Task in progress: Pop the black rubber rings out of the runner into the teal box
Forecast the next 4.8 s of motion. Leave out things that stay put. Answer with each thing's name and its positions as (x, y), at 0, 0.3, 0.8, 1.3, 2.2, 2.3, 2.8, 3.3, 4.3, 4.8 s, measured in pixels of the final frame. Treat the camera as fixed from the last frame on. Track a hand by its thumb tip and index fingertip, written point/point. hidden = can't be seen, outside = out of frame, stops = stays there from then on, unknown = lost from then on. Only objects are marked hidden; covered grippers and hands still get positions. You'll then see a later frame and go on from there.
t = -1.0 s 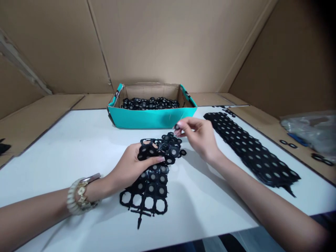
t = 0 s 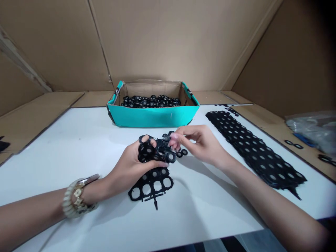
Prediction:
black rubber runner sheet: (152, 169) (150, 169) (151, 170) (151, 170) (154, 178) (154, 178) (157, 178) (157, 171) (156, 172) (154, 169)
left hand: (168, 160)/(155, 151) (166, 157)/(154, 147) (167, 157)/(156, 151) (168, 158)/(153, 147) (163, 161)/(165, 167) (162, 163)/(167, 170) (163, 166)/(170, 171) (169, 162)/(170, 157) (166, 162)/(164, 172) (169, 161)/(168, 152)
right hand: (171, 138)/(172, 149) (160, 165)/(160, 155) (161, 152)/(165, 158) (181, 126)/(180, 123) (146, 171)/(139, 144) (146, 169)/(138, 146) (152, 154)/(145, 168) (172, 127)/(164, 120) (177, 120)/(170, 137) (169, 136)/(161, 131)

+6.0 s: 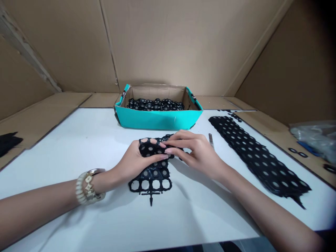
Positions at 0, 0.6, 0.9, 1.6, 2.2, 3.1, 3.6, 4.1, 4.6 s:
black rubber runner sheet: (152, 167) (156, 166) (160, 162) (163, 171) (162, 166) (160, 164) (160, 163) (154, 152) (155, 153)
left hand: (169, 156)/(164, 149) (171, 154)/(169, 145) (170, 153)/(168, 154) (166, 162)/(169, 173) (173, 161)/(171, 160) (171, 155)/(167, 155) (168, 153)/(171, 154) (170, 151)/(162, 144) (170, 155)/(164, 148)
right hand: (166, 149)/(160, 148) (177, 132)/(169, 128) (174, 137)/(171, 138) (162, 148)/(154, 157) (184, 125)/(175, 121) (180, 128)/(177, 125) (165, 145)/(161, 148) (175, 133)/(169, 126) (182, 123)/(175, 135)

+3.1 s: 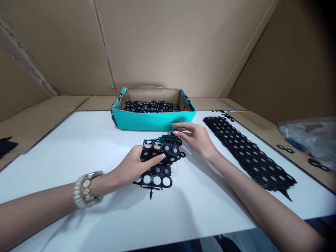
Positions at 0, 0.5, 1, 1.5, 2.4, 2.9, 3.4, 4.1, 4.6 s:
black rubber runner sheet: (156, 164) (157, 163) (151, 153) (151, 153) (161, 158) (165, 159) (160, 170) (163, 157) (159, 159)
left hand: (167, 155)/(164, 155) (164, 153)/(167, 154) (165, 152)/(159, 144) (166, 155)/(161, 149) (166, 156)/(167, 160) (167, 160)/(163, 169) (166, 162)/(167, 169) (167, 153)/(166, 159) (166, 160)/(164, 167)
right hand: (176, 130)/(173, 126) (161, 145)/(157, 149) (171, 134)/(165, 127) (176, 125)/(171, 136) (165, 139)/(161, 126) (166, 134)/(163, 145) (153, 159)/(143, 154) (180, 122)/(175, 115) (157, 146)/(153, 152)

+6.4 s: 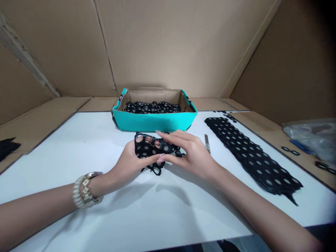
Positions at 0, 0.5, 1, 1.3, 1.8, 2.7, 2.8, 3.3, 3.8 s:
black rubber runner sheet: (154, 150) (153, 152) (156, 152) (158, 156) (156, 157) (162, 154) (162, 157) (167, 158) (165, 156)
left hand: (166, 154)/(157, 145) (167, 158)/(156, 146) (168, 156)/(158, 144) (168, 159)/(165, 148) (165, 162)/(165, 169) (166, 162)/(167, 169) (165, 161)/(166, 171) (168, 162)/(172, 170) (166, 158)/(168, 165)
right hand: (158, 160)/(157, 136) (163, 148)/(159, 153) (174, 131)/(168, 126) (163, 145)/(160, 146) (150, 165)/(143, 151) (157, 161)/(149, 144) (157, 159)/(146, 150) (190, 116)/(180, 128) (193, 116)/(179, 124)

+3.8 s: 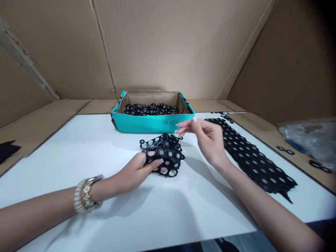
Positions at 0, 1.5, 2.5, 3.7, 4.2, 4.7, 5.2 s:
black rubber runner sheet: (163, 157) (152, 150) (152, 152) (153, 151) (156, 149) (155, 159) (163, 163)
left hand: (164, 159)/(166, 166) (163, 151)/(157, 143) (162, 158)/(159, 156) (164, 155)/(158, 148) (164, 152)/(165, 146) (167, 166)/(168, 173) (169, 166)/(173, 181)
right hand: (189, 118)/(176, 126) (169, 136)/(161, 130) (163, 159)/(162, 156) (174, 130)/(172, 126) (166, 139)/(166, 142) (154, 161)/(147, 157) (167, 148)/(156, 155)

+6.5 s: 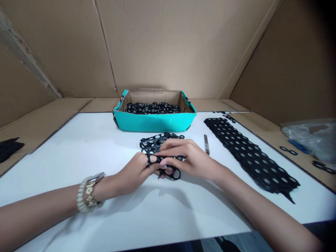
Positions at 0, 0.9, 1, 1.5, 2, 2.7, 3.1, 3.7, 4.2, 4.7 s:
black rubber runner sheet: (161, 161) (161, 154) (161, 152) (154, 153) (152, 152) (154, 152) (154, 152) (153, 151) (151, 150) (155, 155)
left hand: (166, 164)/(173, 171) (166, 156)/(171, 165) (165, 153)/(170, 161) (163, 155)/(161, 160) (160, 155)/(156, 159) (161, 150)/(156, 154) (168, 160)/(163, 157) (167, 159)/(165, 159) (165, 162)/(161, 166) (169, 166)/(163, 168)
right hand: (161, 163)/(154, 162) (187, 119)/(179, 124) (173, 132)/(168, 132) (162, 153)/(158, 160) (163, 156)/(155, 154) (163, 148)/(159, 152) (163, 146)/(161, 147) (163, 152)/(161, 153) (158, 162)/(165, 160) (194, 116)/(190, 127)

